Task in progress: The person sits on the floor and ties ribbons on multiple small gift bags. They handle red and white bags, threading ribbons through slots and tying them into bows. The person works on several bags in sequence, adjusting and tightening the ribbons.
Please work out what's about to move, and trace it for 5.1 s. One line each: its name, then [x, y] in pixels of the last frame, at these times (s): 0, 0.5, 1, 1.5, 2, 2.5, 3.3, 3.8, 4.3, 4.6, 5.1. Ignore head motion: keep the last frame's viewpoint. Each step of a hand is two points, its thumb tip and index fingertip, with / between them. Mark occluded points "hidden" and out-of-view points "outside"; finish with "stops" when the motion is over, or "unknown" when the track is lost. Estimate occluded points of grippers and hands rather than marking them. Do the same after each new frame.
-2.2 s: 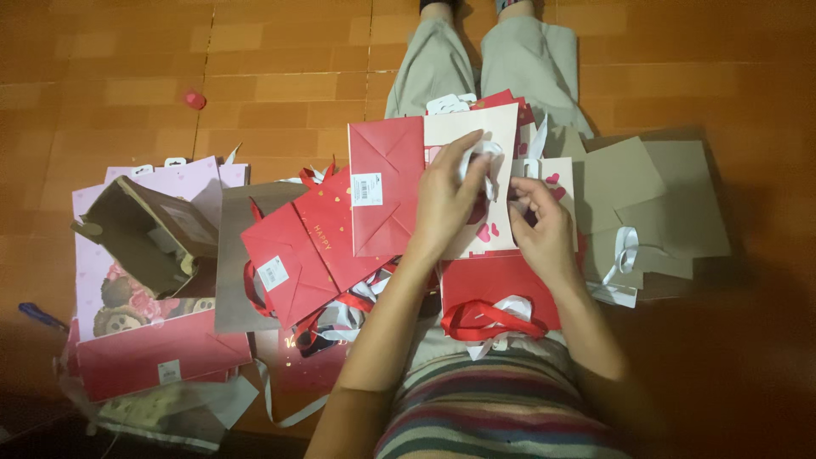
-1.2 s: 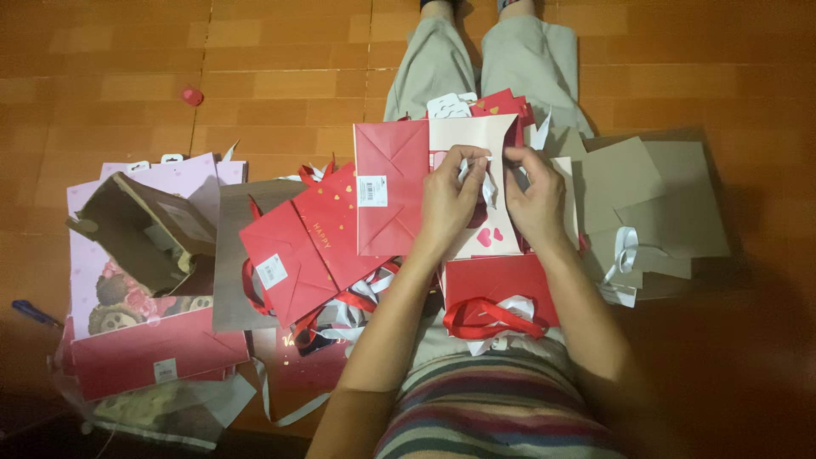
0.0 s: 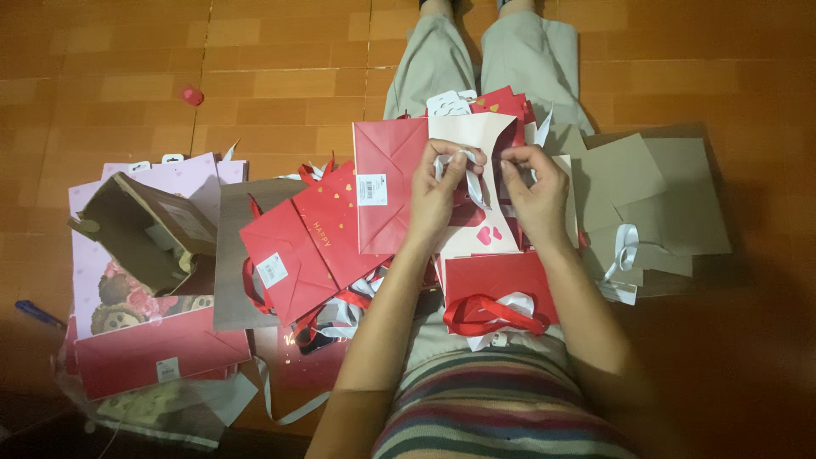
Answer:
white ribbon: [469, 171] [475, 172] [485, 173] [484, 169] [476, 168] [478, 168] [482, 172] [467, 168] [480, 189] [489, 203] [459, 198]
left hand: [460, 151]/[462, 155] [471, 153]/[472, 155] [485, 179]/[487, 147] [478, 179]/[490, 152] [476, 172]/[482, 159] [481, 169]/[485, 160] [482, 174]/[490, 162] [470, 167]/[472, 155] [506, 211]/[492, 183] [512, 212]/[504, 200] [478, 197]/[477, 198]
right hand: [505, 164]/[506, 155] [502, 162]/[506, 157] [512, 159]/[512, 154] [507, 153]/[505, 161] [502, 163]/[507, 170] [504, 168]/[503, 162] [510, 171]/[507, 163] [511, 159]/[510, 161] [513, 159]/[517, 167] [516, 155]/[518, 162] [518, 196]/[519, 189]

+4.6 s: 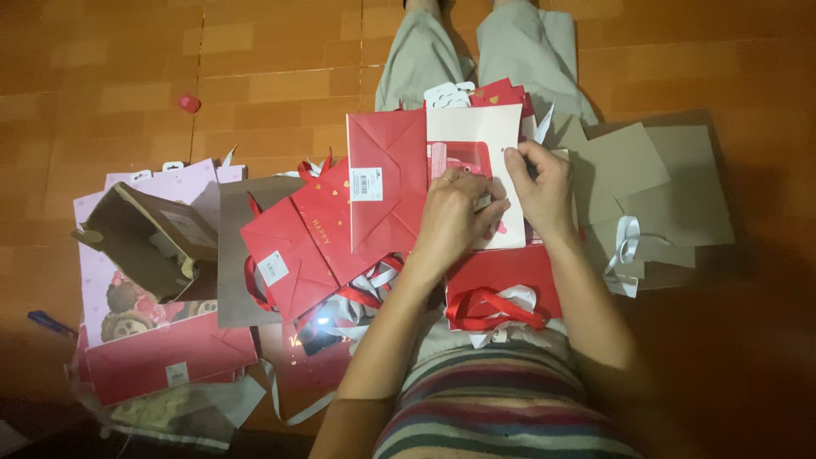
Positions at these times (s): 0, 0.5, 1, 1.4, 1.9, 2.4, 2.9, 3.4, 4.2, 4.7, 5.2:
cream and red 'Packed with Love' gift bag: [433, 181] [428, 181] [451, 155] [455, 174] [425, 183] [425, 184] [422, 181] [402, 203] [422, 202] stops
white ribbon: [483, 201] [452, 197] [417, 269] hidden hidden hidden hidden hidden hidden hidden hidden
white ribbon: hidden hidden hidden hidden hidden hidden [483, 190] [457, 183] [474, 217] stops
left hand: [507, 209]/[498, 198] [472, 195]/[471, 197] [427, 271]/[436, 246] [415, 219]/[407, 217] [508, 208]/[483, 183] [490, 189]/[485, 186] [446, 175]/[469, 152] [462, 182]/[457, 154] [473, 182]/[473, 177] [473, 184]/[473, 179] [485, 187]/[484, 177]
right hand: [509, 151]/[512, 158] [513, 193]/[513, 185] [531, 165]/[525, 158] [553, 205]/[549, 204] [526, 202]/[515, 198] [487, 209]/[491, 172] [475, 230]/[488, 170] [477, 226]/[499, 159] [517, 181]/[504, 161] [506, 186]/[505, 173] [509, 185]/[509, 178]

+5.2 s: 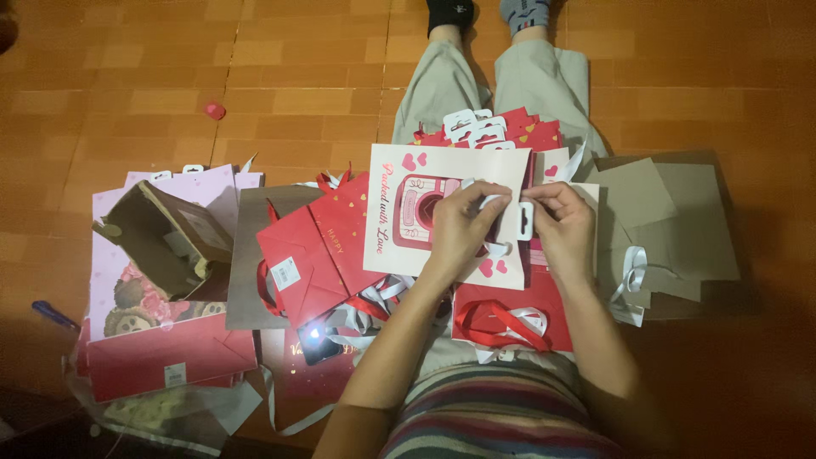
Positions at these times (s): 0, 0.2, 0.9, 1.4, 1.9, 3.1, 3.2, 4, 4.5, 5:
cream and red 'Packed with Love' gift bag: [446, 214] [446, 212] [446, 213] [446, 212] [447, 212] [446, 203] [445, 200] [448, 202] [446, 209] [454, 196]
white ribbon: [492, 226] [487, 220] [490, 223] [491, 218] [483, 217] [485, 212] [488, 213] [479, 213] [478, 235] [513, 325]
left hand: [506, 201]/[506, 191] [499, 197]/[500, 189] [500, 200]/[500, 192] [499, 197]/[499, 191] [485, 190]/[486, 185] [491, 210]/[486, 210] [484, 216]/[488, 212] [499, 222]/[498, 217] [494, 240]/[494, 239] [517, 309]/[528, 256]
right hand: [527, 201]/[528, 195] [524, 200]/[522, 193] [524, 204]/[524, 196] [517, 205]/[521, 196] [515, 207]/[522, 194] [520, 231]/[523, 211] [519, 230]/[522, 214] [526, 229]/[525, 217] [535, 217]/[533, 219] [540, 212]/[534, 208]

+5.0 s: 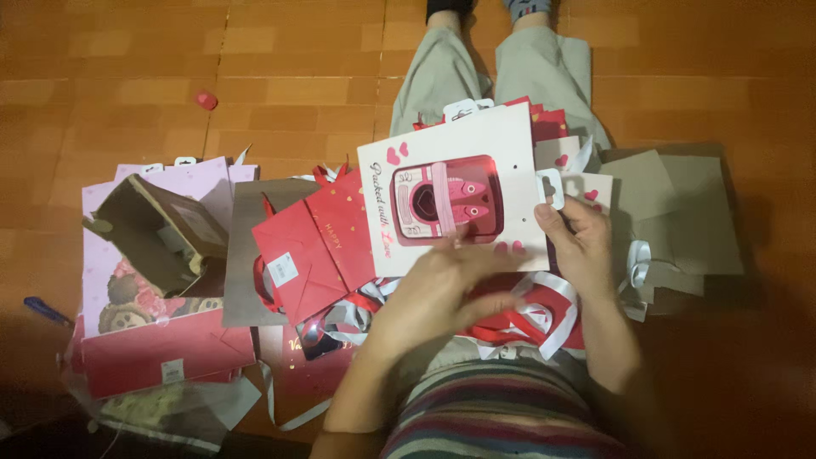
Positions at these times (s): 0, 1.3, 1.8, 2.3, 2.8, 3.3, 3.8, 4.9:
cream and red 'Packed with Love' gift bag: [453, 194] [339, 223] stops
cream and red 'Packed with Love' gift bag: [542, 265] [531, 264] [519, 253] [477, 231] [469, 223] [478, 220] [466, 218] [463, 223]
white ribbon: hidden [532, 184] [532, 184] [532, 184] [534, 185] [524, 182] [525, 182] [497, 192]
left hand: [517, 312]/[528, 257] [482, 240]/[484, 186] [460, 201]/[450, 147] [507, 201]/[500, 192] [531, 203]/[525, 189] [485, 184]/[494, 182] [524, 212]/[521, 190] [507, 218]/[502, 212]
right hand: [540, 210]/[534, 205] [577, 198]/[590, 171] [596, 200]/[614, 166] [583, 213]/[593, 196] [541, 203]/[557, 167] [523, 213]/[538, 187] [541, 207]/[549, 177] [538, 213]/[520, 205]

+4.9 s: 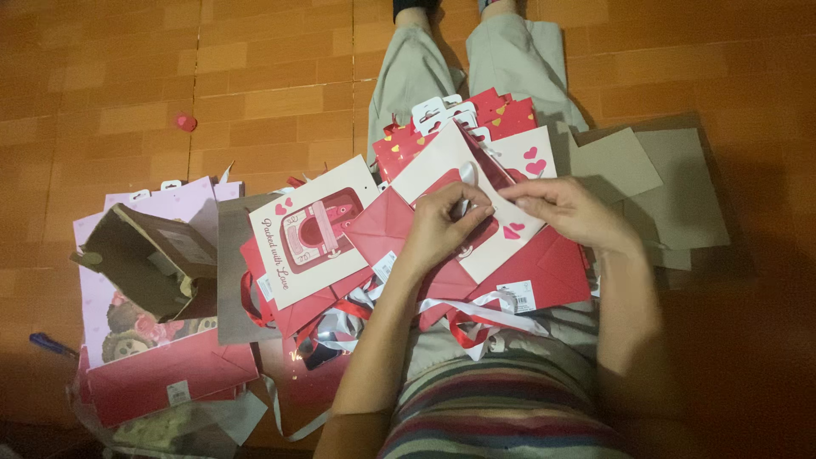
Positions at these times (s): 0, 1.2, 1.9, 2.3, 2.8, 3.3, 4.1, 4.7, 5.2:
cream and red 'Packed with Love' gift bag: [442, 219] [441, 222] [440, 220] [441, 220] [440, 220] [442, 223] [455, 232] stops
white ribbon: [467, 186] [473, 188] [475, 191] [478, 191] [479, 191] [452, 186] [453, 188] [460, 197] [461, 203]
left hand: [489, 210]/[483, 206] [484, 225]/[474, 220] [481, 231]/[474, 225] [495, 231]/[482, 228] [493, 237]/[477, 233] [472, 185]/[461, 162] [442, 183]/[444, 186] [488, 200]/[481, 182] [480, 194]/[483, 183]
right hand: [520, 204]/[502, 197] [503, 211]/[501, 207] [502, 208]/[496, 211] [510, 222]/[504, 212] [509, 213]/[504, 210] [505, 215]/[500, 213] [496, 199]/[496, 176] [499, 192]/[496, 180] [503, 189]/[506, 184]

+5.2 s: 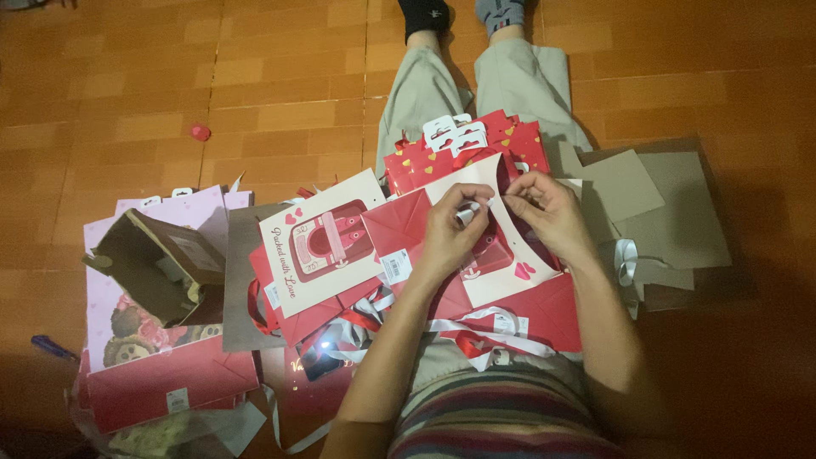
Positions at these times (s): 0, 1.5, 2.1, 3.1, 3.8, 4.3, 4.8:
cream and red 'Packed with Love' gift bag: [459, 240] [457, 237] [456, 237] [470, 210] [445, 188] [454, 186] [459, 191]
white ribbon: [467, 213] [469, 210] [465, 211] hidden [487, 298] stops
white paper tag: hidden hidden hidden hidden [492, 179] [517, 177] [499, 221]
left hand: [486, 205]/[489, 194] [492, 208]/[494, 190] [485, 203]/[491, 190] [492, 306]/[505, 267] [487, 224]/[463, 186] [510, 227]/[497, 180] [496, 230]/[509, 222]
right hand: [508, 200]/[511, 196] [509, 197]/[506, 195] [509, 200]/[504, 195] [546, 186]/[542, 176] [529, 226]/[514, 228] [525, 216]/[535, 183] [567, 208]/[519, 206]

